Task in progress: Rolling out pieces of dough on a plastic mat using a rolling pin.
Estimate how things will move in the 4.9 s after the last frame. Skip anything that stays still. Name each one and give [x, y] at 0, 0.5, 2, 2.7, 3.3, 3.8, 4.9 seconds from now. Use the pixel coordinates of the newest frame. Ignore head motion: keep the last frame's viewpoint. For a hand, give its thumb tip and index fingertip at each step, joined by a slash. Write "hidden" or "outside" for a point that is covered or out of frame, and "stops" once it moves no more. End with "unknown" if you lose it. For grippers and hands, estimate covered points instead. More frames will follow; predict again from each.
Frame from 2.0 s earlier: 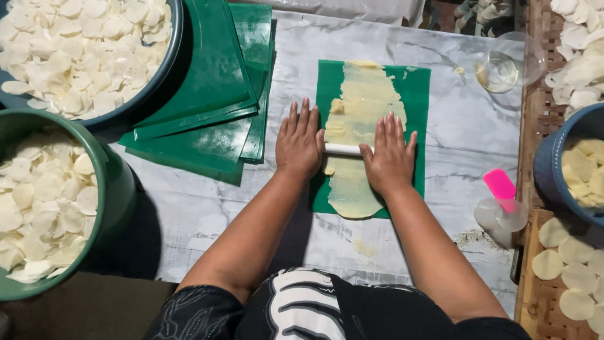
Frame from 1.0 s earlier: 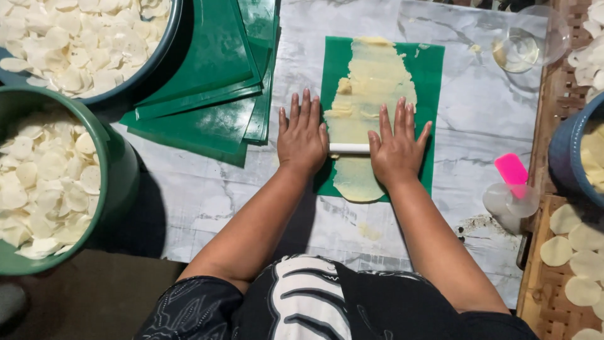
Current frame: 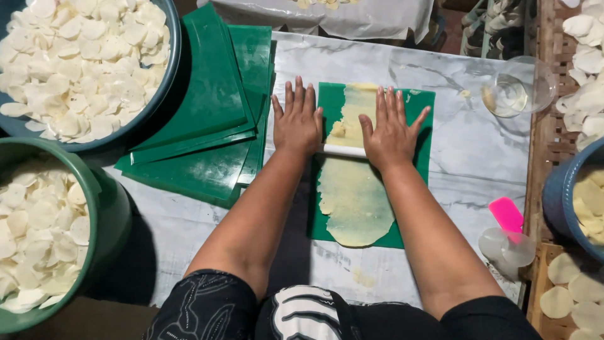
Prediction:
white rolling pin: [345, 151] [346, 141] [345, 123] [346, 120] [343, 105] [346, 114] [351, 108]
left hand: [323, 108]/[311, 86] [322, 118]/[313, 95] [322, 119]/[317, 95] [324, 111]/[317, 88] [320, 76]/[312, 52] [325, 122]/[322, 107] [321, 61]/[311, 34]
right hand: [361, 116]/[379, 90] [361, 129]/[379, 109] [356, 130]/[370, 104] [357, 123]/[374, 97] [358, 84]/[373, 59] [365, 125]/[366, 109] [376, 78]/[390, 55]

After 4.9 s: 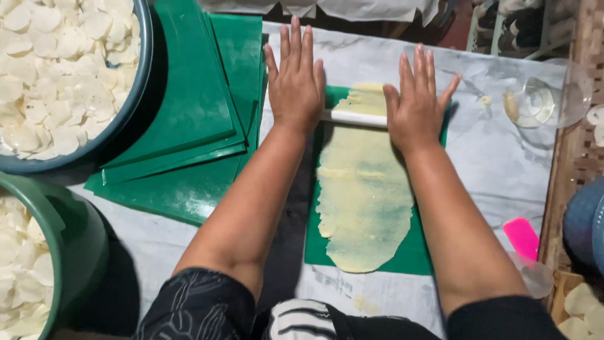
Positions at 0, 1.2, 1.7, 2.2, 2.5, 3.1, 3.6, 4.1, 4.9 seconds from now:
white rolling pin: [355, 118] [374, 194] [375, 228] [359, 262] [372, 270] [390, 281] [394, 280] [386, 276] [415, 217]
small piece of yellow dough: hidden hidden hidden hidden hidden hidden outside [466, 231] [434, 218]
left hand: [320, 61]/[308, 28] [349, 201]/[349, 184] [352, 204]/[346, 171] [332, 270]/[341, 245] [371, 270]/[377, 244] [388, 284]/[393, 256] [394, 283]/[395, 260] [376, 273]/[378, 263] [414, 210]/[408, 178]
right hand: [386, 84]/[402, 55] [400, 206]/[403, 192] [396, 211]/[409, 181] [390, 278]/[402, 253] [407, 295]/[408, 279] outside outside [468, 233]/[478, 219] [457, 213]/[467, 198]

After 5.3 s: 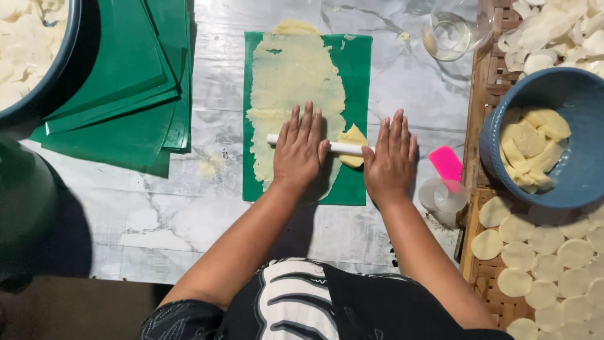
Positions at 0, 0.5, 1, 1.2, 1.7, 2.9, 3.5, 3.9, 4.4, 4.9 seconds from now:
white rolling pin: [334, 146] [344, 152] [343, 147] [347, 153] [343, 157] [340, 146] [343, 157] [340, 162] [339, 171] [338, 184]
left hand: [328, 142]/[320, 112] [333, 135]/[326, 108] [328, 134]/[322, 105] [333, 136]/[326, 106] [325, 138]/[319, 109] [322, 119]/[313, 89] [320, 125]/[313, 93] [315, 136]/[309, 105] [320, 143]/[308, 112] [320, 152]/[309, 122]
right hand: [365, 145]/[386, 120] [383, 147]/[387, 139] [366, 150]/[385, 128] [372, 155]/[386, 137] [374, 155]/[383, 133] [360, 142]/[373, 114] [361, 157]/[381, 130] [358, 164]/[380, 136] [372, 178]/[369, 166] [365, 197]/[370, 181]

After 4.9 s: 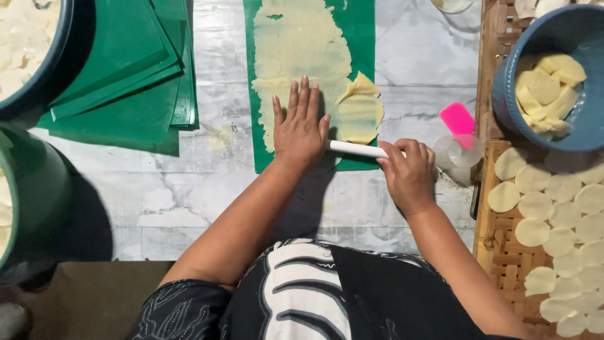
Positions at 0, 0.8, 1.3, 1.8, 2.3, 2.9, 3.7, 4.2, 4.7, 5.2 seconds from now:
white rolling pin: [349, 147] [348, 130] [348, 139] [348, 100] [349, 128] [344, 156] [339, 82] [341, 114] [344, 108] [347, 94]
left hand: [329, 116]/[316, 87] [328, 100]/[319, 67] [328, 135]/[323, 106] [321, 71]/[310, 37] [319, 80]/[306, 49] [316, 158]/[321, 146] [314, 32]/outside [317, 108]/[308, 80] [329, 110]/[322, 82] [330, 98]/[333, 87]
right hand: [377, 159]/[382, 142] [381, 113]/[397, 91] [374, 134]/[396, 106] [372, 53]/[391, 24] [382, 87]/[401, 57] [368, 165]/[373, 141] [359, 37]/[383, 6] [359, 112]/[379, 82] [365, 100]/[375, 75] [374, 70]/[373, 62]

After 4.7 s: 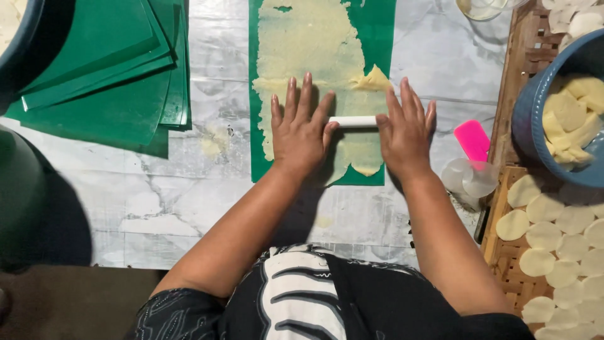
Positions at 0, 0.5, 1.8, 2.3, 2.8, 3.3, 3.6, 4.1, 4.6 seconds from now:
white rolling pin: [354, 122] [359, 107] [363, 82] [363, 82] [356, 100] [373, 66] [370, 81] [360, 103] [367, 58]
left hand: [338, 123]/[332, 92] [341, 110]/[344, 98] [346, 58]/[336, 30] [329, 78]/[333, 69] [335, 104]/[339, 85] [342, 55]/[355, 44] [343, 80]/[351, 45] [327, 118]/[330, 87] [340, 22]/outside
right hand: [378, 115]/[390, 88] [391, 84]/[391, 75] [377, 56]/[404, 22] [391, 96]/[394, 72] [376, 62]/[377, 58] [403, 38]/[407, 25] [386, 72]/[403, 45] [367, 121]/[387, 91] [377, 11]/outside

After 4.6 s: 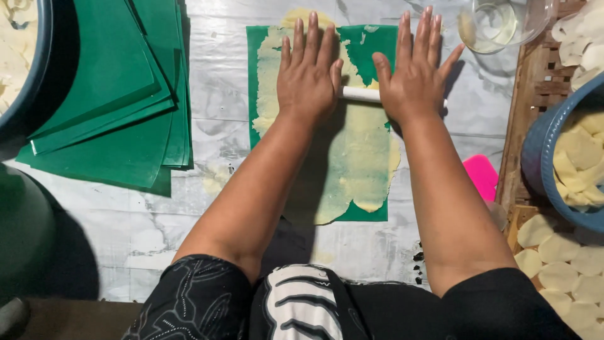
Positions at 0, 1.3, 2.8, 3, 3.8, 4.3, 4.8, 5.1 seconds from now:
white rolling pin: [368, 95] [343, 177] [345, 197] [348, 161] [357, 103] [356, 130] [349, 118] [357, 81]
small piece of yellow dough: [370, 148] [370, 155] [371, 162] [369, 155] [369, 153] [370, 153] [370, 153] [372, 148]
left hand: [340, 61]/[330, 23] [309, 166]/[304, 131] [304, 195]/[312, 188] [317, 166]/[304, 135] [327, 51]/[307, 12] [330, 117]/[327, 90] [346, 121]/[351, 95] [349, 90]/[360, 45]
right hand: [377, 52]/[407, 13] [377, 170]/[387, 135] [387, 207]/[385, 192] [365, 176]/[390, 144] [380, 59]/[411, 24] [398, 102]/[404, 82] [372, 142]/[382, 117] [386, 102]/[396, 58]

